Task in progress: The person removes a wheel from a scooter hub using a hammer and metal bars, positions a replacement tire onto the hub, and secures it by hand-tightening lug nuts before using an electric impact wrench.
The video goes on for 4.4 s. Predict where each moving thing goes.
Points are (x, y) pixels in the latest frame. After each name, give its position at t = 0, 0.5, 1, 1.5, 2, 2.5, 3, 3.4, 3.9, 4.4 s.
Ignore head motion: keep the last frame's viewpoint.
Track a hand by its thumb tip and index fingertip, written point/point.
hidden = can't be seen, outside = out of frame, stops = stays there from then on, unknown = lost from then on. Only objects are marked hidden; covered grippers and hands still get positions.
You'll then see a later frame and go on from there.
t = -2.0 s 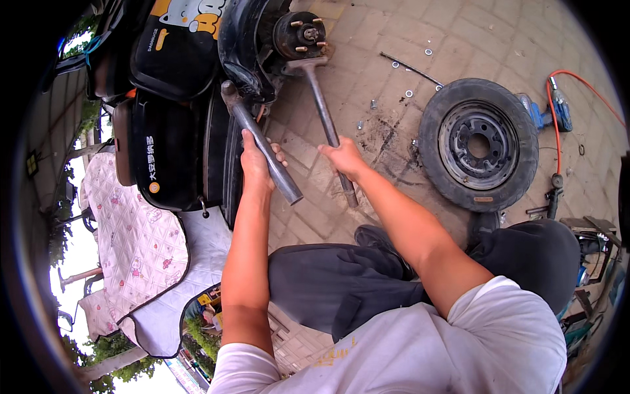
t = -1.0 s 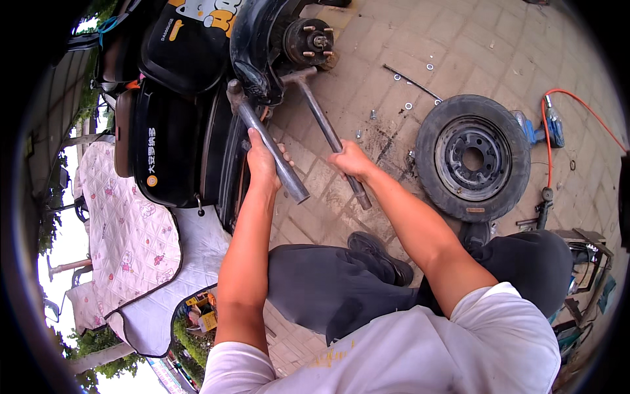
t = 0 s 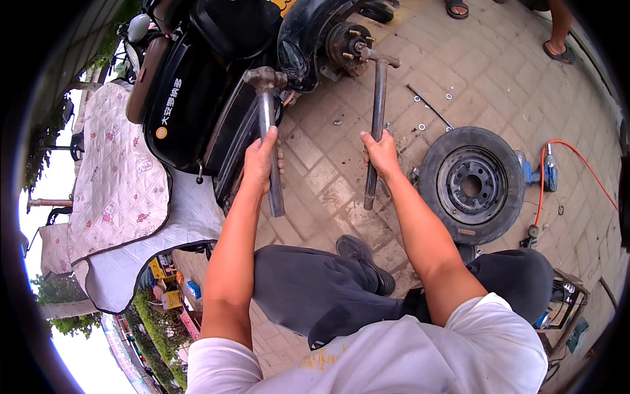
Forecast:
ball-peen hammer with shiny steel handle: (269, 136) (284, 130) (283, 125) (282, 130) (246, 133) (271, 130) (268, 126) (279, 127) (273, 135) (349, 213)
claw hammer with dark metal handle: (378, 126) (345, 127) (338, 122) (338, 125) (384, 154) (356, 123) (405, 90) (396, 85) (373, 125) (400, 121)
left hand: (277, 129)/(277, 144) (295, 119)/(293, 133) (300, 123)/(294, 130) (298, 125)/(293, 132) (258, 115)/(257, 126) (286, 121)/(282, 127) (281, 111)/(279, 119) (293, 116)/(288, 124) (286, 123)/(284, 130) (343, 226)/(340, 224)
right hand: (362, 133)/(369, 139) (336, 137)/(343, 138) (327, 130)/(332, 130) (329, 137)/(333, 136) (368, 140)/(369, 143) (345, 131)/(350, 130) (386, 88)/(388, 92) (387, 91)/(393, 93) (370, 135)/(376, 135) (387, 116)/(394, 120)

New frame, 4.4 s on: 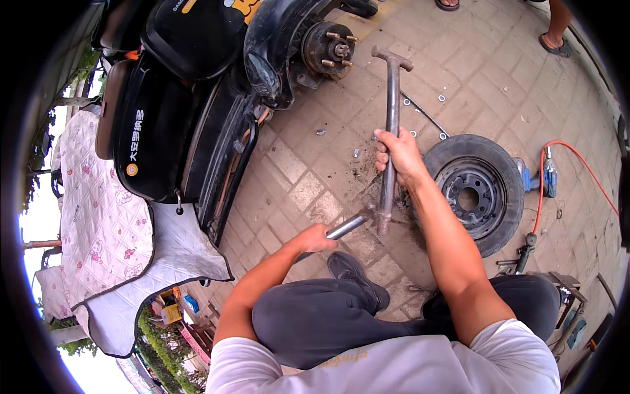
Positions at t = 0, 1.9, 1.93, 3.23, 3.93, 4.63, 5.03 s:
ball-peen hammer with shiny steel handle: (340, 230) (359, 225) stops
claw hammer with dark metal handle: (392, 136) (284, 148) (286, 145) (446, 106) (426, 157) (374, 160) (351, 161)
left hand: (335, 245)/(331, 242) (313, 4)/outside (313, 1)/outside outside outside outside outside
right hand: (377, 132)/(384, 135) (305, 167)/(307, 175) (306, 164)/(309, 172) (428, 112)/(431, 119) (403, 158)/(403, 162) (356, 159)/(357, 163) (351, 183)/(349, 188)

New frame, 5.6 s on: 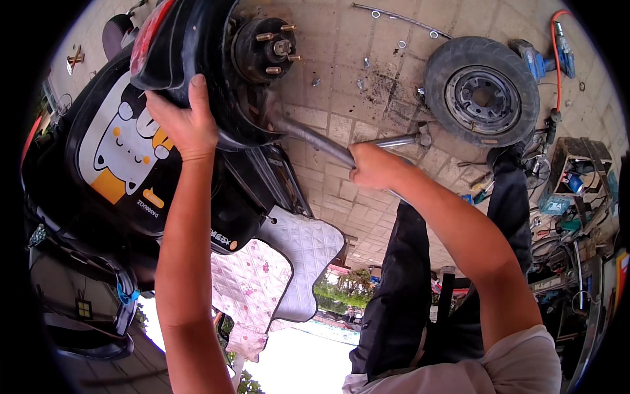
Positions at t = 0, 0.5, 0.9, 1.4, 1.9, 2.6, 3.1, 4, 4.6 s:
claw hammer with dark metal handle: (337, 153) (341, 151) (372, 118) (334, 139) (358, 117) (397, 152) (435, 119) stops
scooter wheel with black tire: (481, 94) (481, 94) (481, 94) (481, 94) (481, 94) (481, 94) (481, 94) (483, 85) (323, 56)
left hand: (201, 74)/(159, 70) (197, 74)/(158, 72) (205, 75)/(157, 85) (195, 86)/(152, 93) (186, 91)/(148, 98) (193, 90)/(152, 90) (169, 102)/(151, 99) (426, 73)/(408, 49) (327, 96)/(299, 94)
right hand: (358, 166)/(362, 163) (354, 168)/(355, 164) (358, 124)/(363, 130) (350, 157)/(350, 155) (359, 130)/(361, 131) (401, 168)/(406, 166) (479, 98)/(486, 79) (534, 119)/(563, 81) (365, 25)/outside

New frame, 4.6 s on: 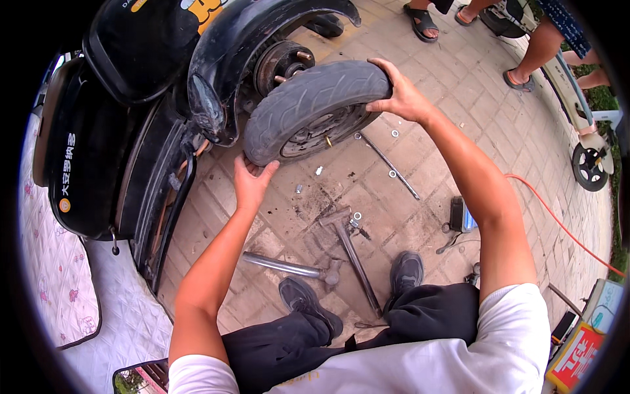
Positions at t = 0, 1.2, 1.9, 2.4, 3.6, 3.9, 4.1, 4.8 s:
scooter wheel with black tire: (317, 113) (301, 81) (294, 88) (297, 84) (293, 84) (296, 80) (294, 78) (294, 91)
left hand: (277, 162)/(251, 149) (271, 140)/(244, 132) (275, 146)/(245, 132) (280, 144)/(246, 132) (282, 148)/(254, 136) (280, 146)/(256, 134) (275, 144)/(252, 133) (272, 148)/(242, 138)
right hand: (368, 111)/(369, 64) (357, 40)/(349, 51) (361, 65)/(341, 76) (361, 67)/(342, 81) (360, 67)/(341, 82) (364, 65)/(345, 74) (363, 64)/(344, 74) (360, 86)/(341, 98)

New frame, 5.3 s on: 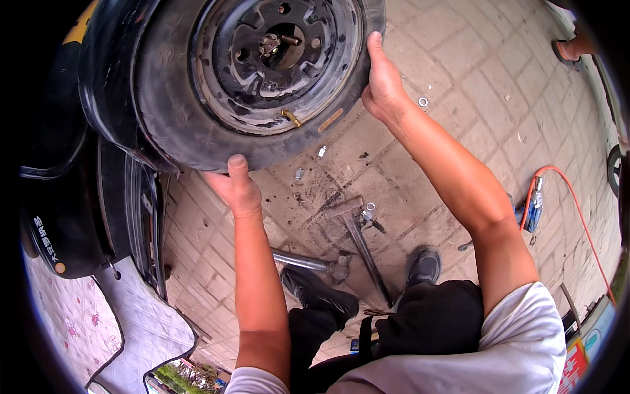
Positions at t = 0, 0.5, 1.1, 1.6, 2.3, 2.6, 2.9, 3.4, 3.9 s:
scooter wheel with black tire: (266, 51) (264, 51) (260, 43) (253, 45) (259, 43) (259, 42) (250, 49) (257, 44) (258, 43)
left hand: (237, 158)/(204, 131) (221, 163)/(198, 131) (236, 141)/(204, 123) (225, 136)/(193, 124) (224, 128)/(200, 120) (289, 113)/(284, 119) (226, 153)/(180, 165) (181, 111)/(97, 123) (180, 112)/(98, 112)
right hand: (375, 31)/(348, 42) (377, 41)/(351, 49) (355, 24)/(336, 34) (340, 6)/(338, 16) (326, 44)/(335, 56) outside (294, 58)/(300, 48) (199, 95)/(223, 71) (274, 100)/(296, 25)

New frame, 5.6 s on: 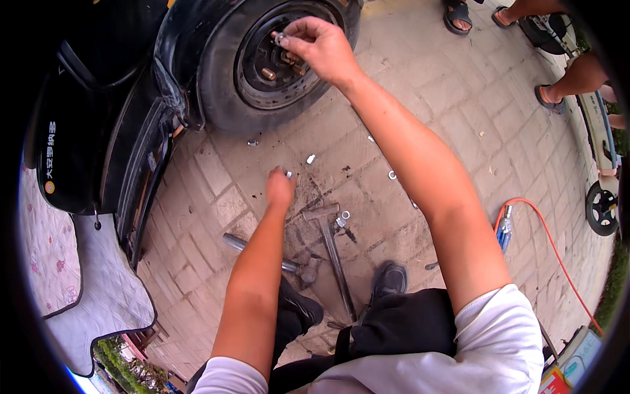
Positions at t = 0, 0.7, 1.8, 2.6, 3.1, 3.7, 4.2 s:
chrome lug nut: (288, 174) (287, 95) hidden (281, 43) stops
chrome lug nut: (310, 159) (310, 159) (313, 150) (275, 94) (271, 92) (280, 89) (269, 105)
silver washer: (392, 175) (392, 175) (392, 175) (392, 175) (392, 175) (381, 156) (271, 75)
left hand: (294, 175)/(284, 171) (277, 95)/(292, 87) (319, 153)/(311, 148) (270, 96)/(279, 93) (269, 83)/(276, 81) (277, 86)/(283, 86) (267, 102)/(271, 99)
right hand: (282, 42)/(283, 39) (285, 97)/(286, 77) (279, 28)/(300, 43) (284, 29)/(283, 62) (334, 95)/(336, 100) (373, 161)/(378, 152) (276, 75)/(280, 73)

